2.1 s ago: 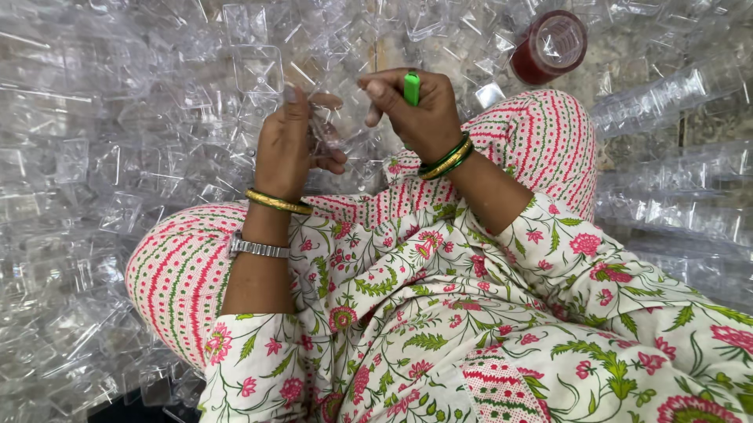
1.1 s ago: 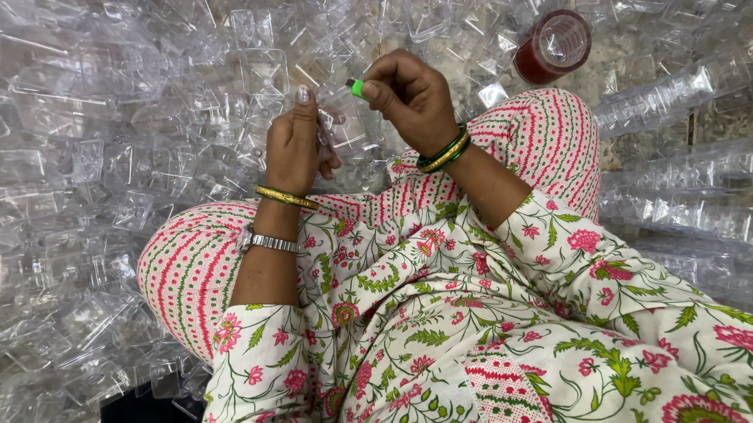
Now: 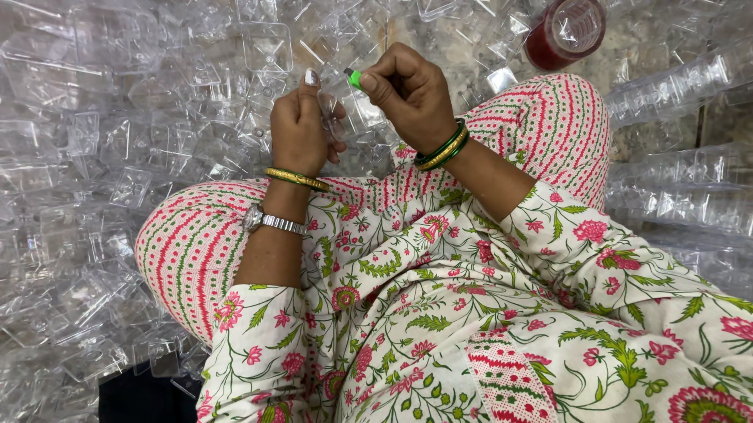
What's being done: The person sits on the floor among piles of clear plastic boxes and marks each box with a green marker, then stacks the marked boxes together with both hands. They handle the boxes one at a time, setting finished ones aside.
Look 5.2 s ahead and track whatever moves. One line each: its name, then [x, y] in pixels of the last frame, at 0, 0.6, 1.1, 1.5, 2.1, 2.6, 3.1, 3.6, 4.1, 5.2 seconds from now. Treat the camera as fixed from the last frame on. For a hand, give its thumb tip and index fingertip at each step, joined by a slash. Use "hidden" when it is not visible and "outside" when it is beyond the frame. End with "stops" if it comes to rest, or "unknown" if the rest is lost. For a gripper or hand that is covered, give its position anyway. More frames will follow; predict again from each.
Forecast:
green marker-like cutter: [354, 79] [353, 97] [373, 123] [388, 77] [383, 94] [403, 71] [367, 103] [431, 57] [416, 76] [367, 58]
stack of clear plastic boxes: [333, 108] [335, 113] [334, 112] [340, 121] [325, 119] [277, 74] [276, 80] [334, 94] [329, 87] [352, 99]
left hand: [308, 76]/[331, 105] [309, 80]/[326, 103] [313, 81]/[343, 120] [333, 95]/[352, 133] [305, 88]/[336, 123] [219, 50]/[265, 67] [276, 66]/[249, 60] [363, 123]/[339, 59] [358, 122]/[323, 52] [371, 135]/[350, 63]
right hand: [365, 80]/[374, 88] [363, 100]/[370, 100] [379, 119]/[382, 116] [394, 73]/[393, 65] [385, 96]/[385, 87] [370, 86]/[377, 82] [363, 125]/[360, 109] [404, 66]/[396, 63] [413, 101]/[421, 78] [374, 65]/[382, 67]

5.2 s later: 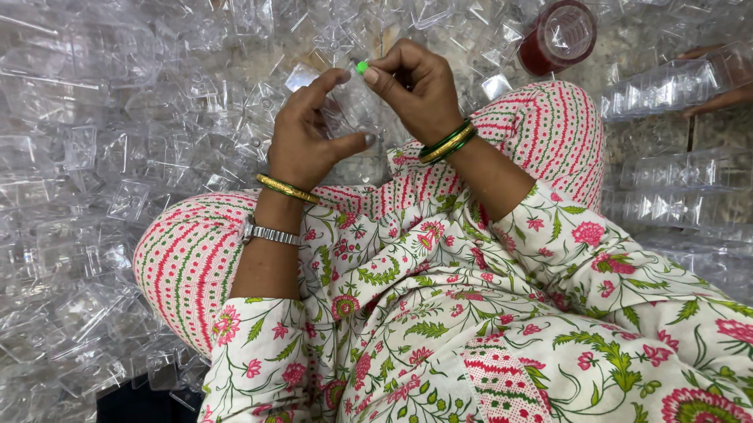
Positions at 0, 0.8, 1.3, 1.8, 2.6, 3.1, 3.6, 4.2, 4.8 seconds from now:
green marker-like cutter: [362, 68] [369, 87] [393, 39] [382, 93] [406, 104] [360, 93] [392, 66] [425, 60] [432, 69]
stack of clear plastic boxes: [348, 108] [352, 113] [347, 113] [344, 149] [323, 110] [239, 76] [299, 89] [351, 108] [352, 92]
left hand: [367, 144]/[346, 73] [364, 144]/[351, 82] [354, 137]/[354, 79] [328, 110]/[363, 128] [310, 89]/[319, 93] [241, 52]/[224, 55] [229, 54]/[283, 47] [369, 142]/[345, 77] [365, 131]/[338, 69]
right hand: [370, 75]/[378, 76] [381, 94]/[384, 90] [403, 40]/[408, 42] [392, 92]/[397, 86] [413, 95]/[414, 94] [345, 110]/[346, 99] [373, 78]/[377, 70] [388, 71]/[401, 58] [428, 78]/[393, 41]

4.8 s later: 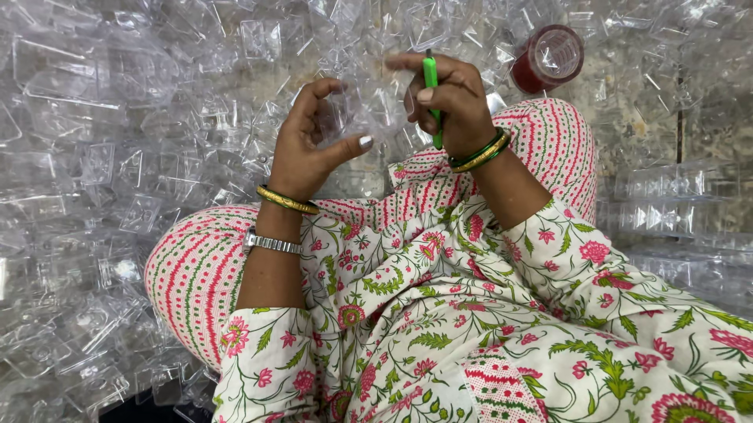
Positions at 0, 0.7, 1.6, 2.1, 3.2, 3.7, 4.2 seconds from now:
green marker-like cutter: [432, 88] [384, 81] [370, 104] [402, 69] [400, 129] [394, 113] [392, 111]
stack of clear plastic boxes: [356, 110] [352, 113] [350, 118] [359, 135] [354, 178] [347, 167] [349, 158]
left hand: [368, 146]/[342, 90] [356, 129]/[338, 113] [366, 127]/[336, 115] [337, 116]/[348, 130] [332, 127]/[356, 140] [323, 124]/[342, 136] [333, 124]/[340, 137]
right hand: [428, 97]/[395, 63] [393, 82]/[387, 67] [381, 110]/[387, 107] [413, 69]/[418, 73] [410, 132]/[415, 119] [403, 118]/[413, 108] [402, 115]/[410, 108]

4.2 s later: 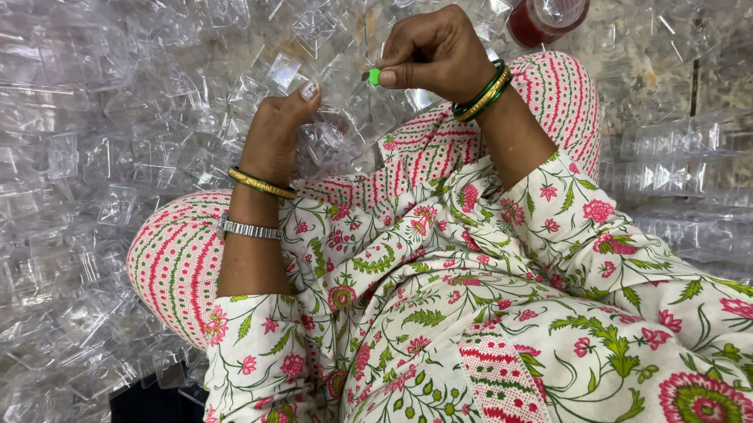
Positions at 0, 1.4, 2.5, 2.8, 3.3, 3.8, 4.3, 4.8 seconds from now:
green marker-like cutter: [374, 78] [391, 53] [407, 41] [428, 61] [411, 48] [382, 61] [374, 80] [414, 65]
stack of clear plastic boxes: [333, 132] [314, 85] [343, 111] [334, 119] [342, 105] [340, 117] [333, 128] [309, 105]
left hand: [312, 96]/[322, 109] [342, 101]/[294, 88] [324, 97]/[333, 78] [316, 84]/[324, 77] [350, 115]/[337, 68] [318, 96]/[349, 99] [313, 95]/[342, 102] [245, 63]/[276, 58]
right hand: [384, 81]/[394, 72] [375, 69]/[391, 44] [374, 62]/[371, 54] [403, 31]/[393, 22] [377, 65]/[372, 42] [383, 48]/[389, 74] [379, 79]/[376, 82] [410, 92]/[421, 60]

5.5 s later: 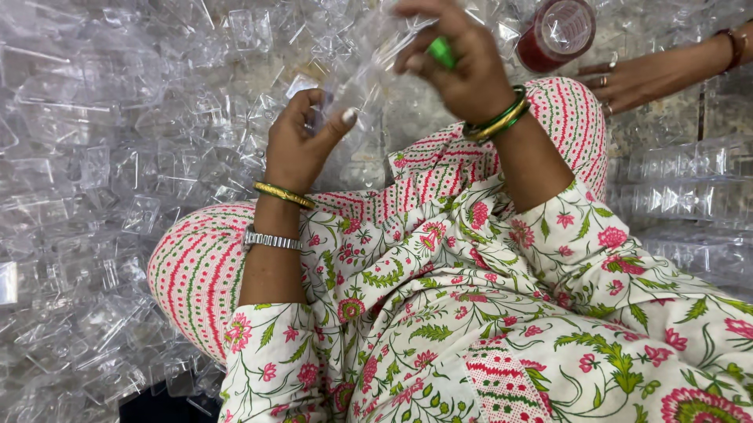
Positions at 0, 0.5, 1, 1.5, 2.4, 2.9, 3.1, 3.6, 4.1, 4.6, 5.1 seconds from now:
green marker-like cutter: [441, 53] [422, 85] [419, 71] [405, 71] [365, 81] [372, 93] [428, 68] [404, 90] [406, 97] [401, 119] [399, 105]
stack of clear plastic boxes: [348, 100] [345, 106] [363, 112] [360, 119] [353, 113] [351, 110] [353, 113] [359, 163] [361, 179] [358, 182] [357, 161]
left hand: [350, 119]/[327, 108] [368, 137]/[323, 89] [376, 149]/[346, 98] [365, 127]/[339, 117] [364, 121]/[331, 126] [355, 114]/[332, 133] [345, 110]/[337, 125] [331, 148]/[350, 127] [343, 135]/[362, 145] [344, 132]/[381, 154] [340, 150]/[343, 135]
right hand: [410, 66]/[408, 24] [395, 96]/[389, 44] [380, 86]/[382, 75] [382, 80]/[381, 57] [377, 87]/[380, 86] [384, 98]/[387, 93] [438, 46]/[435, 48] [408, 91]/[406, 82] [408, 100]/[404, 89] [407, 125]/[402, 105] [405, 108]/[408, 101]

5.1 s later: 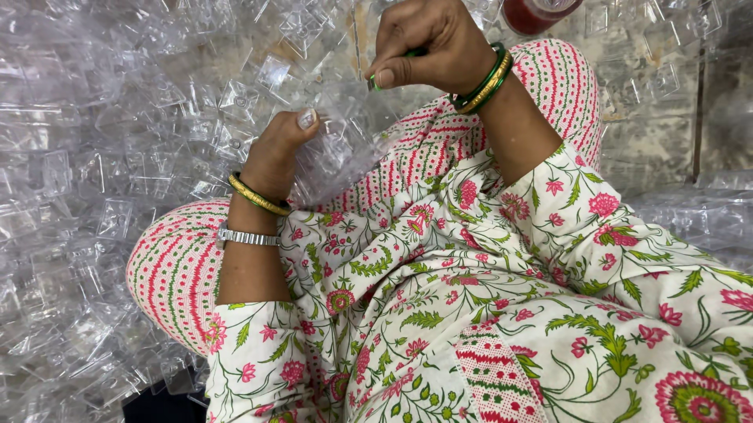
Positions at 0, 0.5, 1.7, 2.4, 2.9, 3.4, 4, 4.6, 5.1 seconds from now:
green marker-like cutter: [373, 82] [379, 82] [437, 35] [354, 106] [514, 91] [647, 79] [681, 95] [338, 51] [390, 15]
stack of clear plastic boxes: [337, 146] [326, 136] [305, 111] [291, 101] [490, 92] [621, 87] [653, 42] stops
left hand: [317, 135]/[320, 118] [295, 128]/[297, 111] [231, 76]/[248, 53] [189, 76]/[295, 59] [155, 103]/[249, 74] [194, 84]/[249, 78] [217, 77]/[240, 81] [216, 63]/[214, 65] [285, 90]/[268, 63]
right hand: [380, 85]/[383, 77] [383, 86]/[386, 77] [415, 1]/[415, 3] [320, 151]/[311, 87] [468, 61]/[499, 42] [591, 67]/[631, 51] [631, 77]/[659, 70] [315, 54]/[279, 25] [352, 30]/[360, 33]

